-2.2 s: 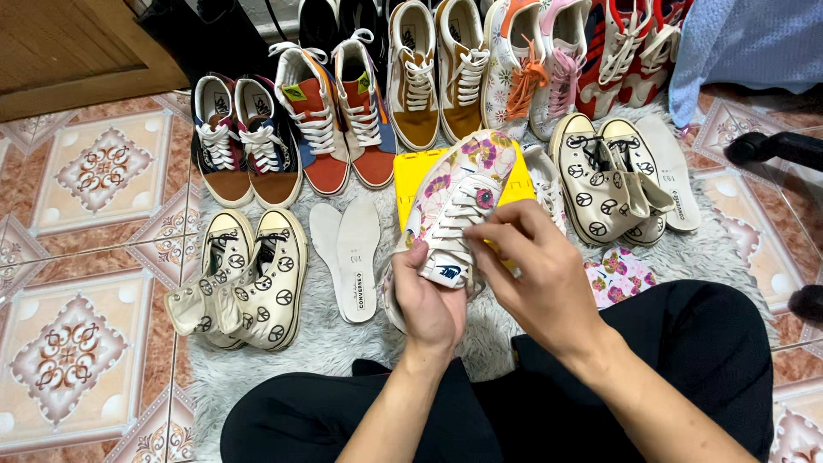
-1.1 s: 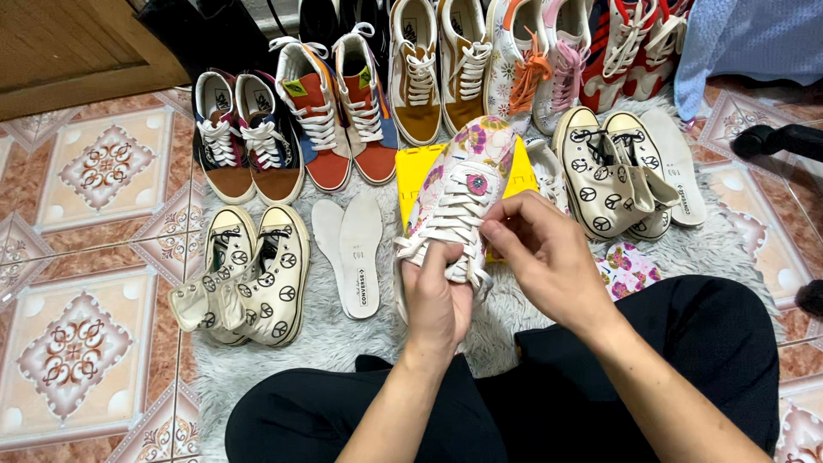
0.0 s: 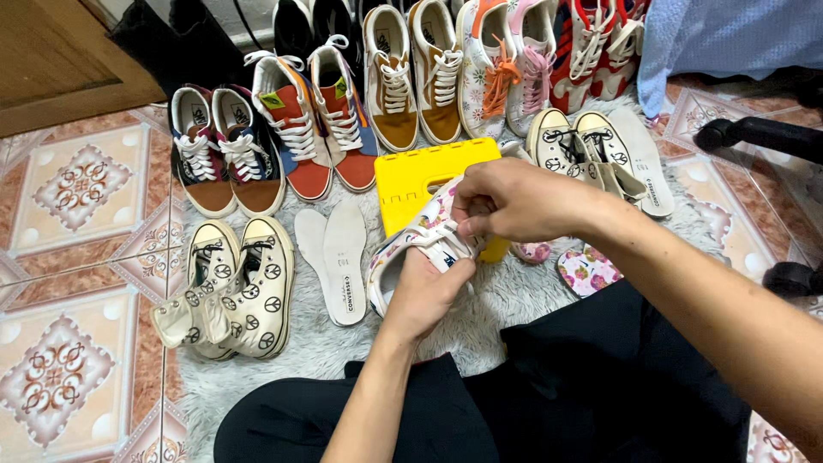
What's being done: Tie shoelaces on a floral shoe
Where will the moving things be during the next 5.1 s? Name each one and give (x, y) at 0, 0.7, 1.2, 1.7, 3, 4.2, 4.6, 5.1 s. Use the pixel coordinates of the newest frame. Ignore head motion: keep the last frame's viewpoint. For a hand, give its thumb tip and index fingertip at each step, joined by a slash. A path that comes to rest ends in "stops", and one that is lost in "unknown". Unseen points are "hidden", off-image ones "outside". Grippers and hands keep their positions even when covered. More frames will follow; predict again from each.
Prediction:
floral Nike sneaker with white laces: (431, 238) (436, 207) (422, 209) (431, 211) (413, 211) (414, 202) (401, 197) (400, 203)
left hand: (472, 259)/(475, 224) (385, 218)/(416, 189) (400, 221)/(412, 199) (400, 227)/(416, 211) (367, 239)/(394, 208) (323, 224)/(401, 174) (316, 231)/(378, 177) (321, 241)/(368, 177)
right hand: (465, 233)/(468, 234) (445, 246)/(441, 236) (439, 237)/(432, 235) (437, 244)/(436, 247) (434, 243)/(431, 243) (432, 262)/(437, 255) (430, 270)/(437, 258) (430, 261)/(425, 260)

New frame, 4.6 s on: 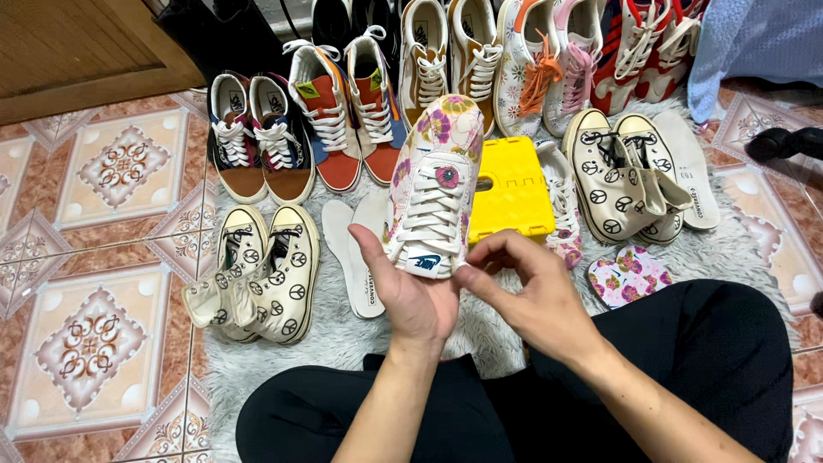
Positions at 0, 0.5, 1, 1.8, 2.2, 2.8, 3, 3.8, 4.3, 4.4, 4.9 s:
floral Nike sneaker with white laces: (435, 195) (435, 201) (419, 208) (414, 206) (420, 199) (438, 193) stops
left hand: (348, 225)/(412, 173) (353, 236)/(402, 173) (354, 266)/(396, 191) (358, 274)/(388, 201) (356, 269)/(401, 197) (385, 238)/(418, 188) (383, 230)/(425, 184) (380, 248)/(415, 194) (390, 245)/(417, 200) (390, 245)/(424, 197) (377, 228)/(417, 186)
right hand: (460, 271)/(467, 260) (462, 263)/(456, 261) (461, 266)/(451, 255) (459, 261)/(451, 253) (448, 280)/(444, 262) (457, 291)/(458, 267) (458, 285)/(470, 270) (465, 265)/(476, 262) (457, 268)/(465, 259) (456, 272)/(466, 263) (466, 271)/(461, 268)

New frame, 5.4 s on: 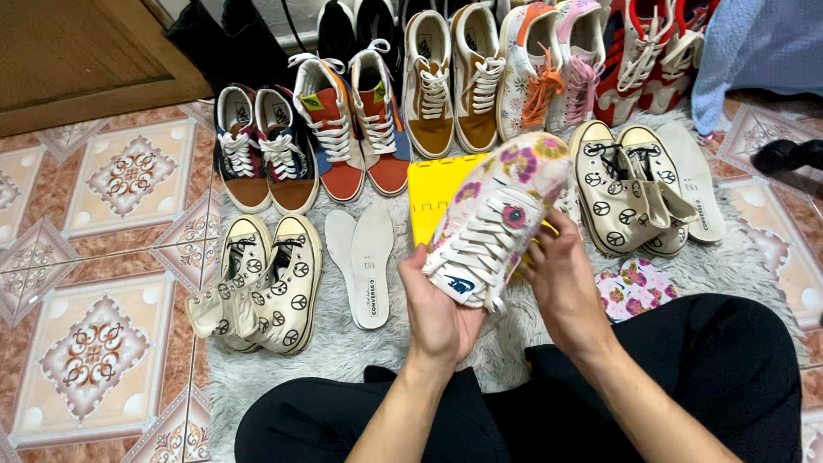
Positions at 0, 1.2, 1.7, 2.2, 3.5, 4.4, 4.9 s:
floral Nike sneaker with white laces: (491, 225) (595, 242) (586, 237) (517, 229) (520, 232) (552, 236) (557, 247)
left hand: (421, 240)/(463, 205) (528, 283)/(529, 282) (521, 280)/(518, 267) (491, 255)/(487, 221) (350, 206)/(373, 207) (512, 105)/(513, 107) (523, 47)/(530, 40)
right hand: (575, 239)/(532, 203) (675, 129)/(549, 159) (656, 122)/(535, 161) (532, 143)/(542, 124) (569, 206)/(566, 195) (564, 100)/(554, 107) (582, 58)/(585, 24)

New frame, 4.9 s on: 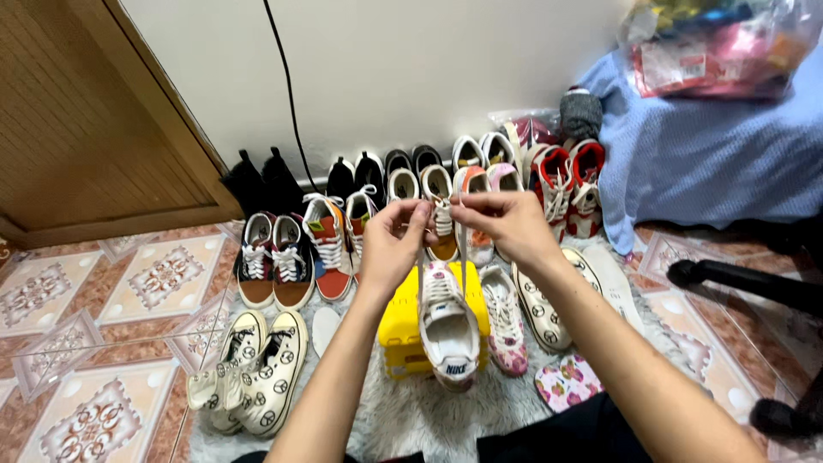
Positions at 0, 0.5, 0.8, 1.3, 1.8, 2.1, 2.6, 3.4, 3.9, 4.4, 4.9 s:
left hand: (426, 206)/(433, 202) (441, 237)/(449, 240) (438, 219)/(445, 235) (436, 248)/(435, 249) (406, 279)/(399, 277) (385, 330)/(375, 298) (441, 326)/(446, 297) (427, 312)/(428, 304) (413, 314)/(416, 313) (424, 280)/(435, 280) (439, 282)/(444, 276)
right hand: (446, 215)/(451, 198) (416, 220)/(414, 208) (444, 216)/(444, 214) (442, 226)/(428, 241) (477, 256)/(481, 256) (492, 291)/(486, 282) (454, 312)/(448, 304) (471, 305)/(464, 299) (476, 306)/(468, 308) (468, 274)/(460, 282) (455, 280)/(447, 277)

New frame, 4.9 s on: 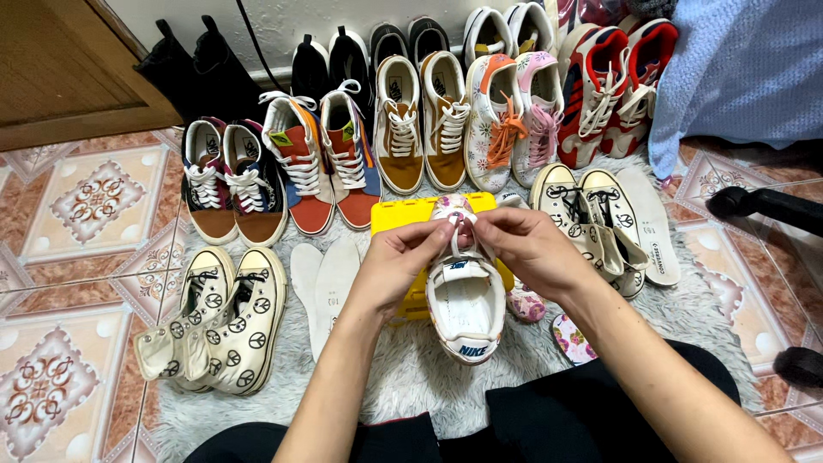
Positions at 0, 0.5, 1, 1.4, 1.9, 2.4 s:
left hand: (455, 228)/(459, 218) (461, 242)/(447, 218) (468, 251)/(472, 232) (453, 237)/(457, 228) (458, 248)/(454, 232) (454, 244)/(455, 233)
right hand: (476, 226)/(465, 221) (473, 245)/(471, 224) (466, 252)/(466, 225) (469, 250)/(466, 238) (470, 251)/(463, 252) (471, 247)/(461, 242)

